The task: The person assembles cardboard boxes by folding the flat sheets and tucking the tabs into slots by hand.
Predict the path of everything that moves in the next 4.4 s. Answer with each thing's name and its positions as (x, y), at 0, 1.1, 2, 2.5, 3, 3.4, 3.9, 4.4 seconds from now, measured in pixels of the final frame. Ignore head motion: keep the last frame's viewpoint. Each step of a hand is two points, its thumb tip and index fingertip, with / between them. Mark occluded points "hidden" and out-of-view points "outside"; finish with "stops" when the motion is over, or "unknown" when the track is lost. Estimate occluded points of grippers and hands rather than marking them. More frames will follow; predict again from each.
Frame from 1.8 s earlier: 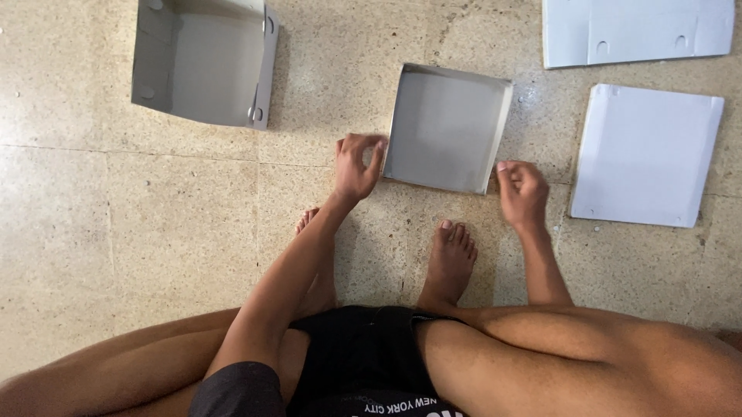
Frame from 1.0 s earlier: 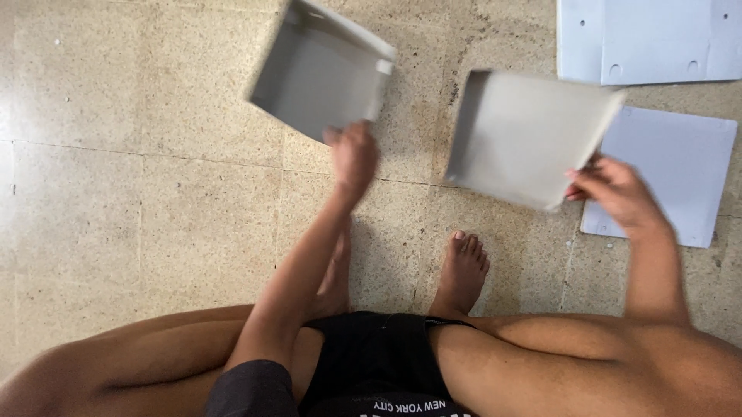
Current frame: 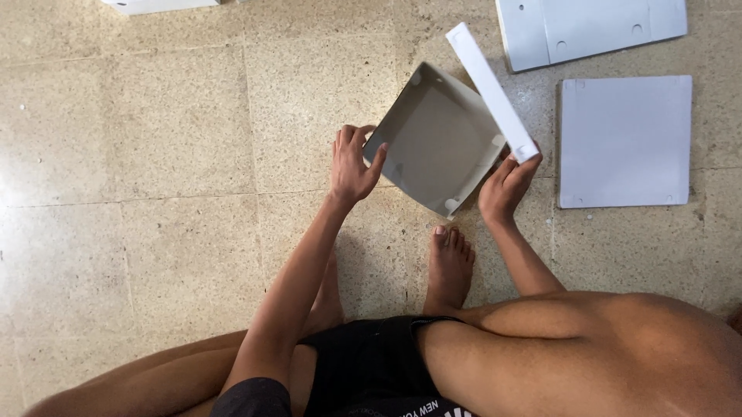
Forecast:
deep cardboard box base: (435, 139) (433, 145) (433, 200) (447, 204) (442, 197) (460, 129) (463, 132) (452, 122)
shallow white cardboard lid: (492, 93) (489, 74) (447, 134) (451, 130) (433, 118) (402, 83) (431, 89) (415, 84)
left hand: (389, 149)/(376, 129) (401, 213)/(376, 137) (415, 196)/(399, 131) (417, 186)/(449, 150) (410, 210)/(422, 161) (374, 141)/(377, 68) (383, 141)/(382, 103) (434, 166)/(379, 106)
right hand: (515, 151)/(527, 135) (552, 83)/(553, 67) (489, 152)/(489, 126) (504, 160)/(488, 166) (481, 162)/(490, 134) (447, 191)/(480, 118) (427, 197)/(469, 129) (436, 164)/(452, 111)

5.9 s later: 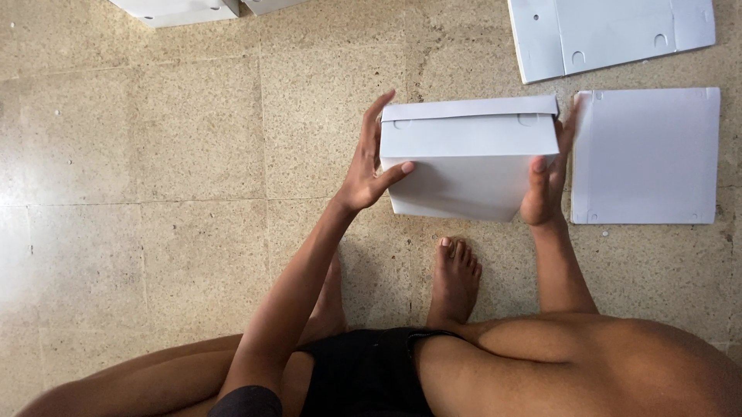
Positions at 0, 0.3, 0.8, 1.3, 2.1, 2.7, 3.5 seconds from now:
deep cardboard box base: (466, 162) (458, 163) (481, 159) (469, 158) (441, 172) (426, 175) (453, 169)
shallow white cardboard lid: (468, 109) (459, 112) (491, 106) (476, 116) (423, 130) (434, 129) (453, 110)
left hand: (411, 163)/(386, 87) (428, 192)/(402, 90) (417, 182)/(391, 97) (450, 192)/(430, 99) (451, 148)/(458, 103) (432, 139)/(442, 97) (439, 202)/(425, 112)
right hand: (539, 164)/(586, 102) (506, 166)/(529, 105) (557, 213)/(572, 96) (489, 188)/(535, 101) (428, 199)/(471, 140) (417, 208)/(434, 168) (472, 168)/(495, 125)

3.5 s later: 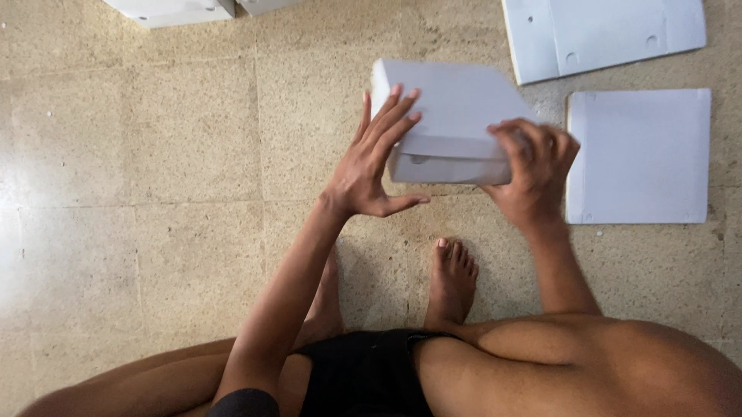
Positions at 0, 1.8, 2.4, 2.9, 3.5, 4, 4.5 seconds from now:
die-cut cardboard box sheet with holes: (604, 35) (604, 35) (604, 35) (604, 35) (604, 35) outside outside
right hand: (469, 168)/(492, 126) outside outside (521, 13)/(519, 6) (569, 85)/(571, 80) (572, 71)/(565, 69) (618, 29)/(597, 31)

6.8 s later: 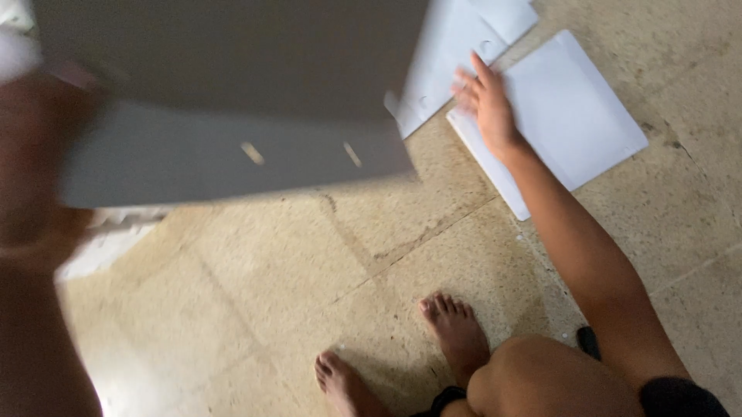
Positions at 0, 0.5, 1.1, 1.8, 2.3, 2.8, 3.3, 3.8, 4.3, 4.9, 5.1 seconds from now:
die-cut cardboard box sheet with holes: (238, 98) (362, 250) (365, 234) (354, 211) (360, 195) (361, 195) (351, 197) (357, 204) (355, 218) (341, 250) (345, 260)
left hand: (126, 193)/(116, 113) (285, 318)/(281, 296) (430, 327)/(409, 267) (428, 277)/(388, 241) (419, 270)/(418, 251) (414, 251)/(410, 242) (415, 253)/(411, 237) (414, 250)/(411, 240) (415, 250)/(415, 241) (417, 251)/(412, 246) (424, 263)/(426, 259)
right hand: (492, 73)/(469, 54) (409, 224)/(419, 220) (429, 210)/(438, 215) (403, 247)/(397, 221) (423, 214)/(430, 213) (424, 234)/(429, 228) (414, 245)/(414, 225) (410, 242)/(416, 224) (413, 245)/(418, 227) (410, 248)/(407, 248) (398, 240)/(406, 230)

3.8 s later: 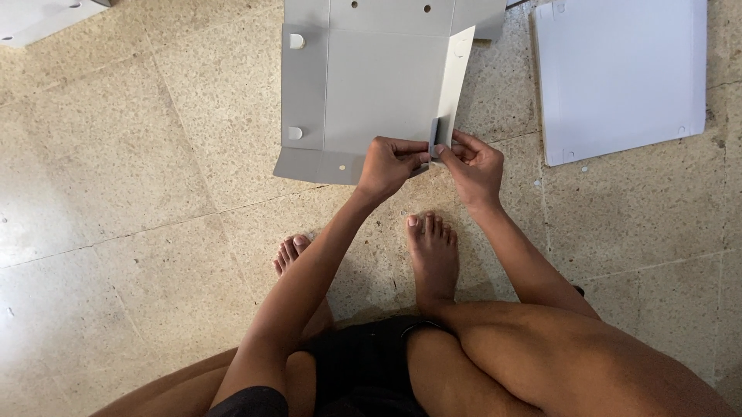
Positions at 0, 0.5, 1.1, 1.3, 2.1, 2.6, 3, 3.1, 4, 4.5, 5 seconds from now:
die-cut cardboard box sheet with holes: (383, 83) (373, 101) (343, 132) (343, 146) (362, 169) (365, 167) (368, 170) (369, 170) (363, 168) (356, 171) (378, 110)
left hand: (434, 157)/(434, 146) (433, 158)/(435, 149) (437, 159)/(430, 154) (435, 177)/(438, 174) (402, 51)/(410, 49) (415, 100)/(420, 83) (432, 119)/(425, 98) (434, 120)/(422, 93) (417, 106)/(418, 95) (422, 105)/(414, 87) (460, 182)/(461, 177)
right hand: (435, 146)/(447, 129) (435, 151)/(446, 134) (437, 151)/(429, 152) (427, 137)/(437, 131) (424, 107)/(442, 127) (438, 104)/(438, 112) (437, 100)/(438, 106) (436, 99)/(436, 104) (419, 109)/(423, 112) (419, 122)/(414, 101) (446, 116)/(464, 83)

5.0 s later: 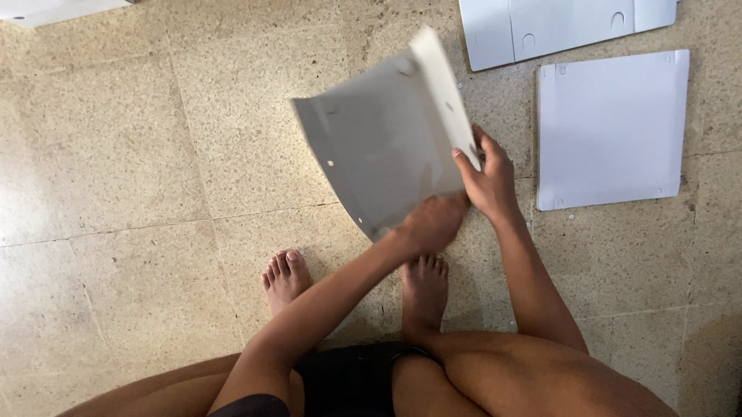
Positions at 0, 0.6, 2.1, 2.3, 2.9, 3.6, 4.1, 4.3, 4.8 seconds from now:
die-cut cardboard box sheet with holes: (388, 139) (413, 167) (426, 174) (426, 176) (430, 176) (435, 177) (432, 175) (431, 174) (420, 177)
left hand: (457, 216)/(459, 212) (346, 130)/(333, 71) (385, 145)/(375, 111) (388, 153)/(382, 116) (396, 157)/(393, 120) (443, 160)/(456, 120) (446, 165)/(462, 126) (444, 165)/(462, 123) (446, 157)/(465, 124)
right hand: (453, 155)/(473, 127) (481, 124)/(489, 100) (519, 125)/(517, 113) (509, 124)/(511, 114) (512, 120)/(513, 105) (511, 118)/(511, 98) (512, 119)/(514, 101) (512, 120)/(514, 102) (507, 130)/(502, 123)

